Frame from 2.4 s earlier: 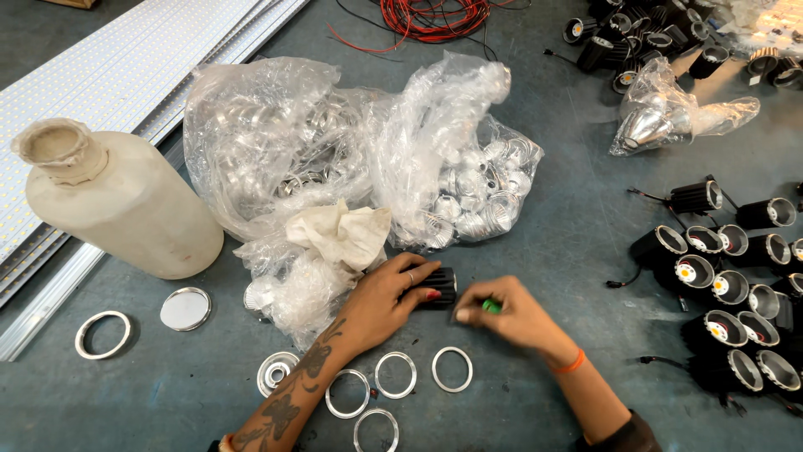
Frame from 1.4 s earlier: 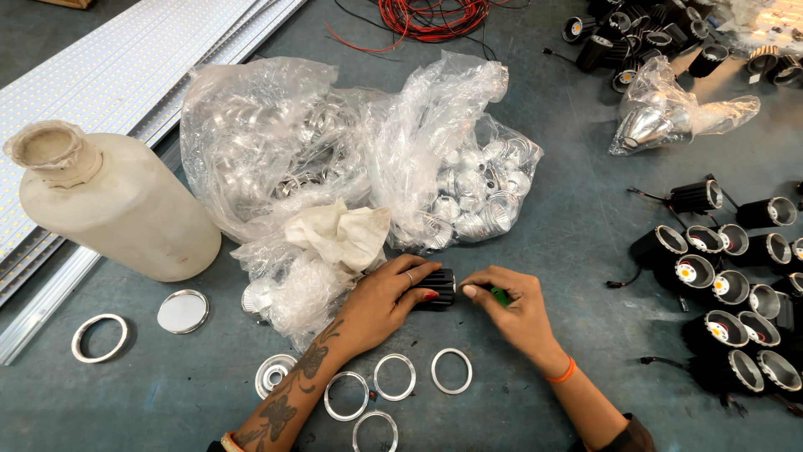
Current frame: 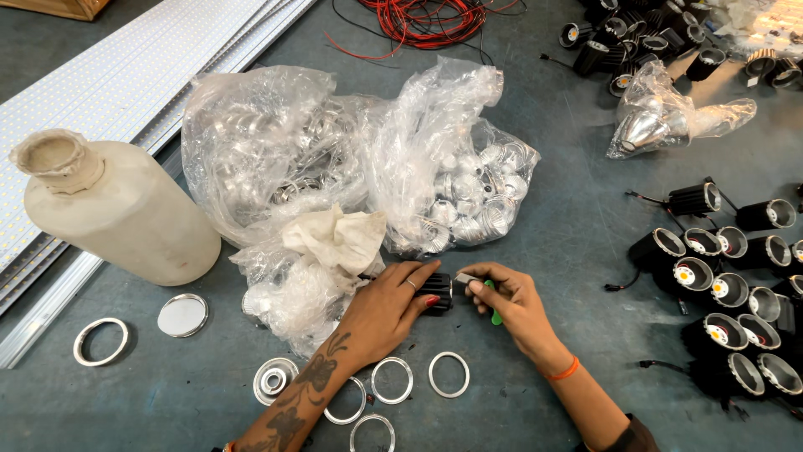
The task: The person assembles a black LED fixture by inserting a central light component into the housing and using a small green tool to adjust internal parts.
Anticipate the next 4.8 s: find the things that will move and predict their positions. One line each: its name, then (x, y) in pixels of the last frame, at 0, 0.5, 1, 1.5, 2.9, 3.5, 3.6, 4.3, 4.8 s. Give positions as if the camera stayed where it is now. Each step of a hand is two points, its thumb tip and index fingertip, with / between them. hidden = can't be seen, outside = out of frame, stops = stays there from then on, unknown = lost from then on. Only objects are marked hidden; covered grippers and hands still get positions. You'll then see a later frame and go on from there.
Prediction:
small green-handled blade tool: (489, 295) (492, 307) (490, 308) (489, 305) (495, 309) (496, 311) (496, 311) (494, 311) (494, 302)
left hand: (432, 300)/(435, 261) (436, 307)/(433, 269) (439, 312)/(435, 273) (438, 319)/(436, 277) (438, 313)/(434, 270) (439, 316)/(434, 273) (439, 316)/(434, 272) (436, 307)/(433, 270) (434, 306)/(435, 270)
right hand: (473, 284)/(461, 275) (463, 296)/(462, 289) (467, 298)/(465, 289) (469, 294)/(468, 285) (466, 299)/(465, 290) (466, 298)/(465, 292) (466, 300)/(464, 295) (466, 310)/(463, 304) (468, 296)/(464, 288)

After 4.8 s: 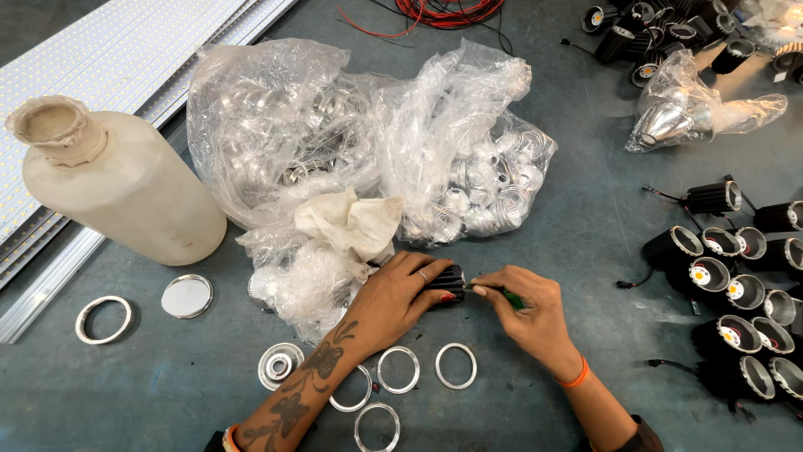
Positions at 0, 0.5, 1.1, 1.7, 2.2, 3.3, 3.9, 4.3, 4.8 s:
right hand: (480, 289)/(477, 281) (478, 292)/(475, 285) (484, 286)/(481, 280) (477, 289)/(472, 286) (468, 304)/(465, 302) (475, 294)/(470, 285) (479, 288)/(474, 282) (474, 293)/(468, 291) (472, 303)/(465, 298)

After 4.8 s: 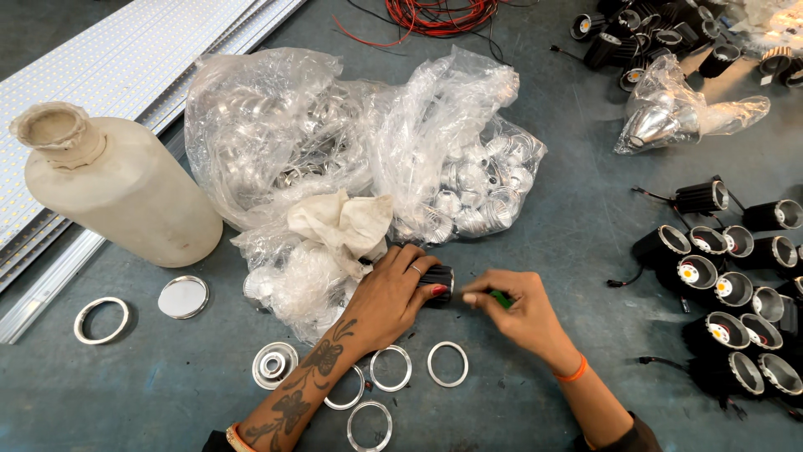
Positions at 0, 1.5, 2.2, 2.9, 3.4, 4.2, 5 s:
small green-handled blade tool: (497, 298) (496, 301) (500, 290) (475, 318) (475, 325) (472, 317) (483, 325)
left hand: (436, 290)/(435, 261) (443, 289)/(433, 260) (436, 305)/(445, 260) (444, 308)/(452, 269) (445, 312)/(456, 274) (442, 315)/(450, 275) (438, 314)/(453, 281)
right hand: (467, 301)/(460, 296) (469, 298)/(464, 293) (483, 280)/(475, 276) (469, 292)/(464, 276) (465, 295)/(459, 285) (467, 291)/(463, 276) (472, 305)/(466, 300)

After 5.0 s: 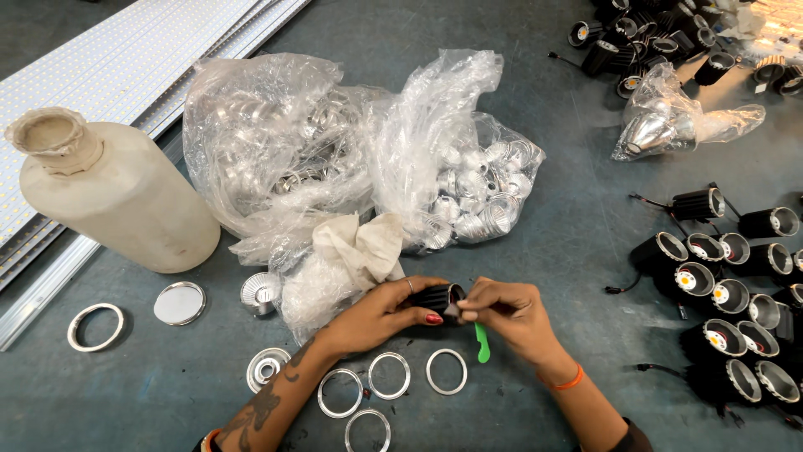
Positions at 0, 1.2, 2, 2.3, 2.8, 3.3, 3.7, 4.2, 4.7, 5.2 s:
black ribbed LED housing: (437, 303) (439, 310) (434, 313) (434, 317) (432, 317) (428, 318) (427, 317) (425, 318) (421, 317) (434, 300)
small green-handled blade tool: (479, 331) (472, 329) (475, 335) (469, 335) (464, 337) (464, 346) (469, 338) (459, 349) (470, 334) (481, 321)
left hand: (435, 320)/(449, 287) (435, 299)/(446, 290) (425, 293)/(446, 300) (421, 291)/(438, 299) (426, 283)/(437, 307) (423, 278)/(433, 312) (425, 275)/(431, 320) (425, 278)/(427, 317) (436, 281)/(427, 325) (428, 267)/(438, 287)
right hand: (469, 312)/(463, 307) (464, 301)/(460, 287) (463, 317)/(457, 309) (461, 312)/(456, 302) (455, 313)/(451, 304) (452, 326)/(446, 324) (458, 315)/(454, 306) (450, 329)/(442, 322) (451, 344)/(443, 341) (472, 302)/(468, 288)

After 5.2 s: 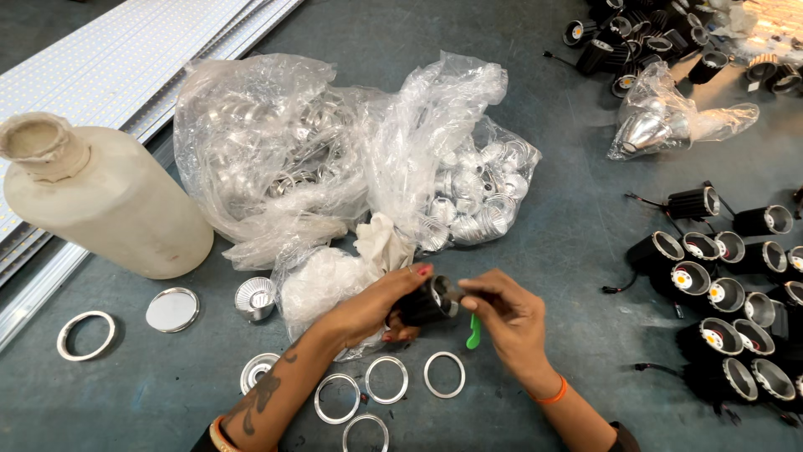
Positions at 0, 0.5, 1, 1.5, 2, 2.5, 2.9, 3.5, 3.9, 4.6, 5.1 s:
black ribbed LED housing: (427, 301) (433, 317) (430, 311) (433, 317) (428, 319) (423, 327) (418, 333) (438, 292) stops
small green-handled blade tool: (474, 321) (465, 327) (467, 335) (467, 332) (469, 338) (467, 346) (484, 324) (506, 294) stops
left hand: (420, 268)/(431, 288) (431, 274)/(425, 317) (429, 272)/(430, 313) (434, 276)/(426, 319) (434, 276)/(438, 318) (439, 286)/(432, 324) (438, 292)/(431, 327) (445, 297)/(430, 273) (438, 302)/(440, 267) (444, 315)/(442, 263) (438, 311)/(447, 274)
right hand: (465, 302)/(461, 289) (455, 300)/(449, 288) (455, 313)/(449, 304) (455, 303)/(449, 293) (454, 315)/(449, 310) (457, 329)/(451, 331) (464, 346)/(450, 350) (501, 265)/(494, 253) (493, 273)/(485, 271) (483, 277)/(476, 280) (475, 281)/(475, 281)

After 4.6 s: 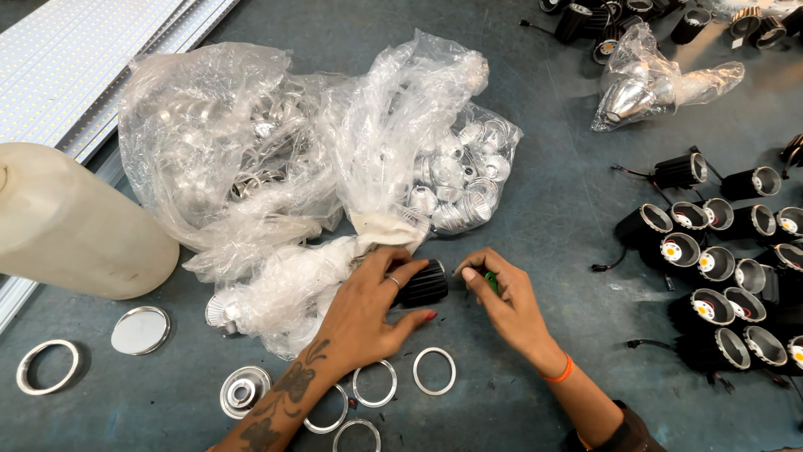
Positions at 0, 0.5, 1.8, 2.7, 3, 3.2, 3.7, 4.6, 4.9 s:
left hand: (426, 315)/(421, 262) (420, 311)/(427, 272) (420, 311)/(427, 273) (419, 301)/(424, 261) stops

